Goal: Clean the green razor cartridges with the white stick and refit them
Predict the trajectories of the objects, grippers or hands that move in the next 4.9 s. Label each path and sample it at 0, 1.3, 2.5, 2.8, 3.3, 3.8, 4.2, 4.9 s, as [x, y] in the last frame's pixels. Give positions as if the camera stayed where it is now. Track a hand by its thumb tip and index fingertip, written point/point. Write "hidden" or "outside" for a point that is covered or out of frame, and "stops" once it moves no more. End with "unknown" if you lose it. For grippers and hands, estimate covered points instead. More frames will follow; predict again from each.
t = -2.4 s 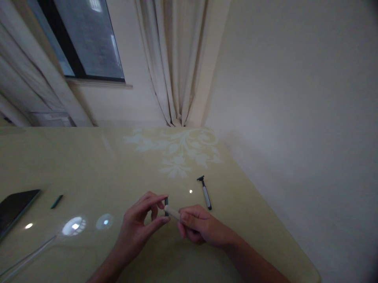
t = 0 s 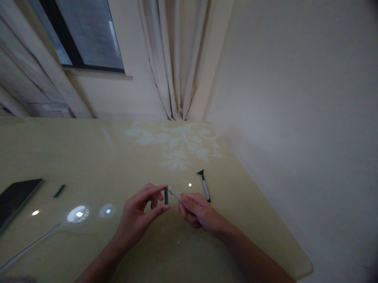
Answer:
white cleaning stick (small brush): [181, 202] [179, 207] [180, 205] [181, 203] [177, 209] [183, 202] [179, 206] [180, 205]
right hand: [182, 197]/[184, 216] [179, 201]/[183, 219] [180, 199]/[184, 217] [181, 198]/[184, 216] [178, 203]/[182, 222] [183, 198]/[185, 218] [181, 200]/[183, 221] [182, 197]/[184, 218]

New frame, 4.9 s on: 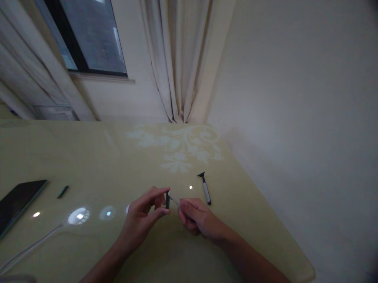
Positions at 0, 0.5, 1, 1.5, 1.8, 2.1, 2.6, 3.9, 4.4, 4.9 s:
left hand: [169, 206]/[170, 190] [169, 206]/[170, 189] [169, 206]/[170, 190] [169, 204]/[169, 188] [169, 206]/[170, 189] [169, 205]/[169, 189] [169, 205]/[170, 189] [170, 207]/[170, 190] [168, 204]/[168, 187] [157, 199]/[168, 189]
right hand: [183, 199]/[185, 220] [180, 206]/[183, 228] [182, 202]/[185, 223] [180, 203]/[184, 223] [180, 204]/[184, 224] [180, 204]/[183, 224] [181, 202]/[184, 223] [183, 199]/[186, 219] [181, 204]/[185, 226] [183, 200]/[186, 221]

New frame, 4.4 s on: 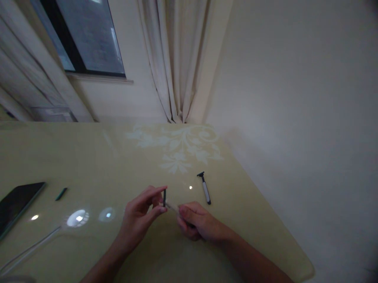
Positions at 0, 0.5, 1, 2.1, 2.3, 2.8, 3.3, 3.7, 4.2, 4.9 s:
white cleaning stick (small brush): [179, 212] [181, 205] [182, 206] [181, 206] [178, 212] [179, 210] [182, 205] [181, 206] [178, 213] [181, 205]
left hand: [167, 205]/[167, 187] [156, 199]/[167, 189] [159, 204]/[171, 196] [163, 207]/[170, 194] stops

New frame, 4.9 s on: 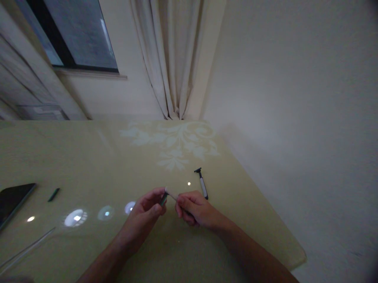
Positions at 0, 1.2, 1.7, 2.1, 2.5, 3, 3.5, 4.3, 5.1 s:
right hand: [178, 196]/[180, 217] [179, 196]/[181, 217] [177, 198]/[180, 220] [176, 199]/[179, 221] [176, 200]/[178, 222] [175, 204]/[178, 226] [178, 198]/[181, 220] [177, 198]/[179, 219] [177, 196]/[176, 220]

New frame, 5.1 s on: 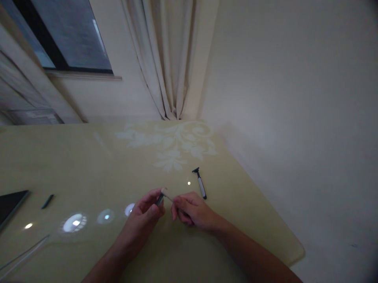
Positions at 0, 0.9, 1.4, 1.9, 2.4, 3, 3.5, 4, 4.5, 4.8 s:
white cleaning stick (small brush): [175, 203] [174, 209] [173, 212] [175, 209] [177, 202] [171, 214] [173, 209] [177, 204] [176, 200] [175, 200]
right hand: [175, 197]/[174, 222] [173, 200]/[173, 226] [172, 206]/[170, 235] [174, 200]/[171, 228] [176, 195]/[172, 221] [172, 206]/[172, 237] [172, 201]/[173, 230] [174, 197]/[173, 209] [172, 201]/[169, 211] [172, 202]/[170, 212]

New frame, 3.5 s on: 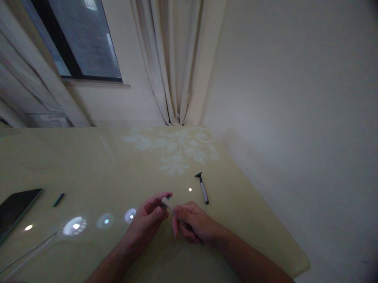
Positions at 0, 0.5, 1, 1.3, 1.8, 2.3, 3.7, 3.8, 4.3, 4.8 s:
green razor cartridge: [167, 199] [164, 201] [162, 198] [163, 198] [163, 197] [164, 198] [191, 182] stops
white cleaning stick (small brush): [176, 211] [180, 207] [179, 203] [179, 204] [177, 208] [180, 199] [209, 172] [207, 174] [208, 174] [207, 179]
left hand: [164, 207]/[167, 195] [161, 206]/[167, 194] [160, 203]/[166, 191] [161, 204]/[166, 191] [161, 205]/[166, 192] [162, 205]/[166, 192] [192, 189]/[193, 179] [192, 188]/[193, 180] [192, 186]/[191, 178] [190, 188]/[189, 177]
right hand: [176, 204]/[175, 233] [178, 200]/[176, 212] [176, 204]/[172, 214] [175, 205]/[172, 215] [174, 208]/[172, 219] [178, 201]/[172, 208] [205, 174]/[204, 174] [204, 175]/[204, 176] [205, 176]/[204, 174] [207, 179]/[208, 178]

